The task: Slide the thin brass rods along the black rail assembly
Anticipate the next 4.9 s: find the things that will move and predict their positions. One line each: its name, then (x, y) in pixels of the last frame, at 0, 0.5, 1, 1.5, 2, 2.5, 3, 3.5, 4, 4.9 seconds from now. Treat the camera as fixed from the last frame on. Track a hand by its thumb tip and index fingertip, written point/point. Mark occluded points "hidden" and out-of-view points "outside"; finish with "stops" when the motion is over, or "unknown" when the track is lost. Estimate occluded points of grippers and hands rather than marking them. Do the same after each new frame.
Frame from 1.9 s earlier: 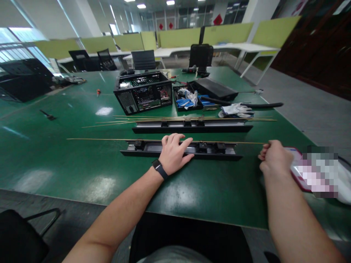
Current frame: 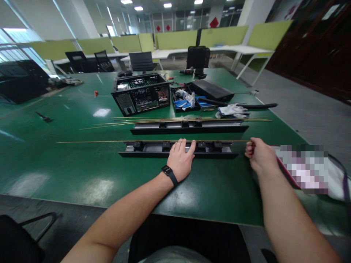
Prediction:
thin brass rod: (154, 141) (147, 141) (159, 141) (155, 141) (144, 141) (168, 141) (157, 141) (144, 141) stops
right hand: (247, 138)/(251, 142) (240, 137)/(241, 143) (256, 140)/(258, 143) (248, 139)/(249, 143) (234, 137)/(235, 144) (266, 142)/(267, 143) (251, 139)/(253, 143) (232, 136)/(232, 145) stops

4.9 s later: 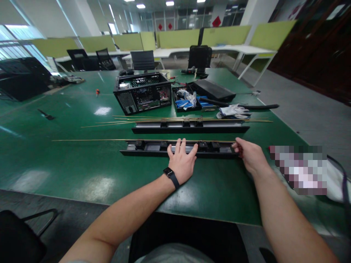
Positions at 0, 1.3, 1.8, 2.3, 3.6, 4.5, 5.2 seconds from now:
left hand: (194, 156)/(196, 145) (189, 158)/(184, 144) (189, 159)/(184, 144) (190, 160)/(186, 145) (189, 160)/(185, 146) (195, 163)/(193, 150) (203, 149)/(199, 141)

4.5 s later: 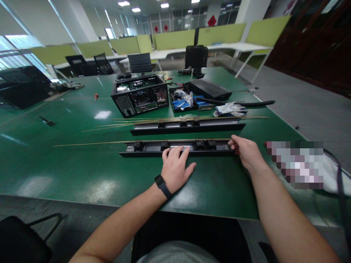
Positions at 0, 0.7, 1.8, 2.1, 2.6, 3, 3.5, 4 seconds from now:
thin brass rod: (143, 142) (142, 142) (147, 141) (162, 141) (141, 141) (144, 141) (164, 141) (138, 142)
left hand: (193, 162)/(190, 148) (199, 147)/(196, 140) (193, 147)/(191, 142) stops
right hand: (229, 133)/(230, 142) (229, 134)/(230, 141) (238, 134)/(242, 140) (258, 136)/(261, 141) (228, 134)/(231, 143) (233, 132)/(237, 140) (260, 137)/(263, 140) (226, 134)/(229, 143)

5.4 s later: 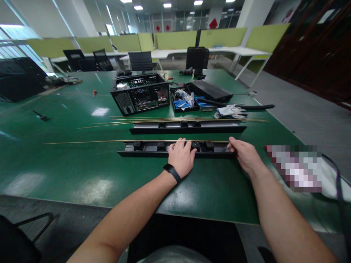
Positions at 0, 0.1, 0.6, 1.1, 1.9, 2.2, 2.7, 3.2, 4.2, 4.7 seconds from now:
thin brass rod: (137, 141) (138, 140) (163, 141) (160, 141) (154, 141) (167, 141) (149, 140) (134, 141) (165, 141) (139, 140)
right hand: (228, 136)/(231, 145) (228, 136)/(230, 145) (261, 140)/(264, 143) unknown

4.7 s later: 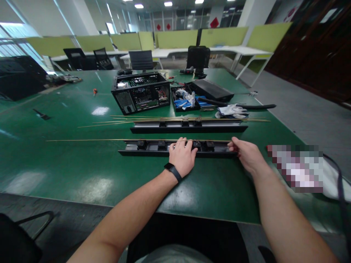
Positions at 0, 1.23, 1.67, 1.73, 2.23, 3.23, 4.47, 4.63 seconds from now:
thin brass rod: (140, 140) (168, 140) (153, 139) (149, 140) (142, 140) (148, 140) (138, 141) (139, 140)
left hand: (195, 148)/(193, 143) (195, 148)/(193, 143) (195, 149)/(193, 143) (195, 148)/(193, 143) (195, 148)/(193, 143) (195, 149)/(193, 143) (196, 151)/(185, 140) (198, 153)/(186, 141)
right hand: (231, 136)/(230, 144) (266, 142)/(269, 145) (245, 136)/(247, 142) (239, 135)/(242, 142) (233, 135)/(236, 143) (240, 134)/(244, 141) (230, 137)/(229, 144) (230, 137)/(229, 144)

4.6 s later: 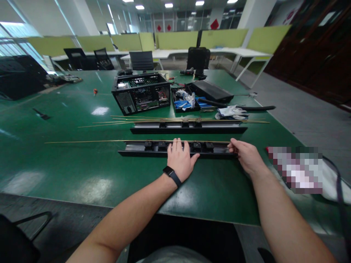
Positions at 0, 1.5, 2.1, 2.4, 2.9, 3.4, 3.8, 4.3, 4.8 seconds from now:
thin brass rod: (138, 141) (137, 141) (136, 141) (136, 141) (137, 140) (155, 141) (141, 141) (137, 140) (162, 141)
left hand: (197, 153)/(185, 142) (199, 160)/(188, 143) (206, 166)/(200, 153) (207, 170)/(201, 146) (210, 169)/(200, 145) (210, 168)/(201, 145) (209, 166)/(203, 146) stops
right hand: (230, 138)/(228, 145) (230, 137)/(228, 145) (230, 137)/(228, 145) (229, 137)/(228, 146) (230, 137)/(229, 145) (251, 138)/(254, 144) (233, 137)/(235, 145) (227, 137)/(226, 146) (261, 143)/(262, 145)

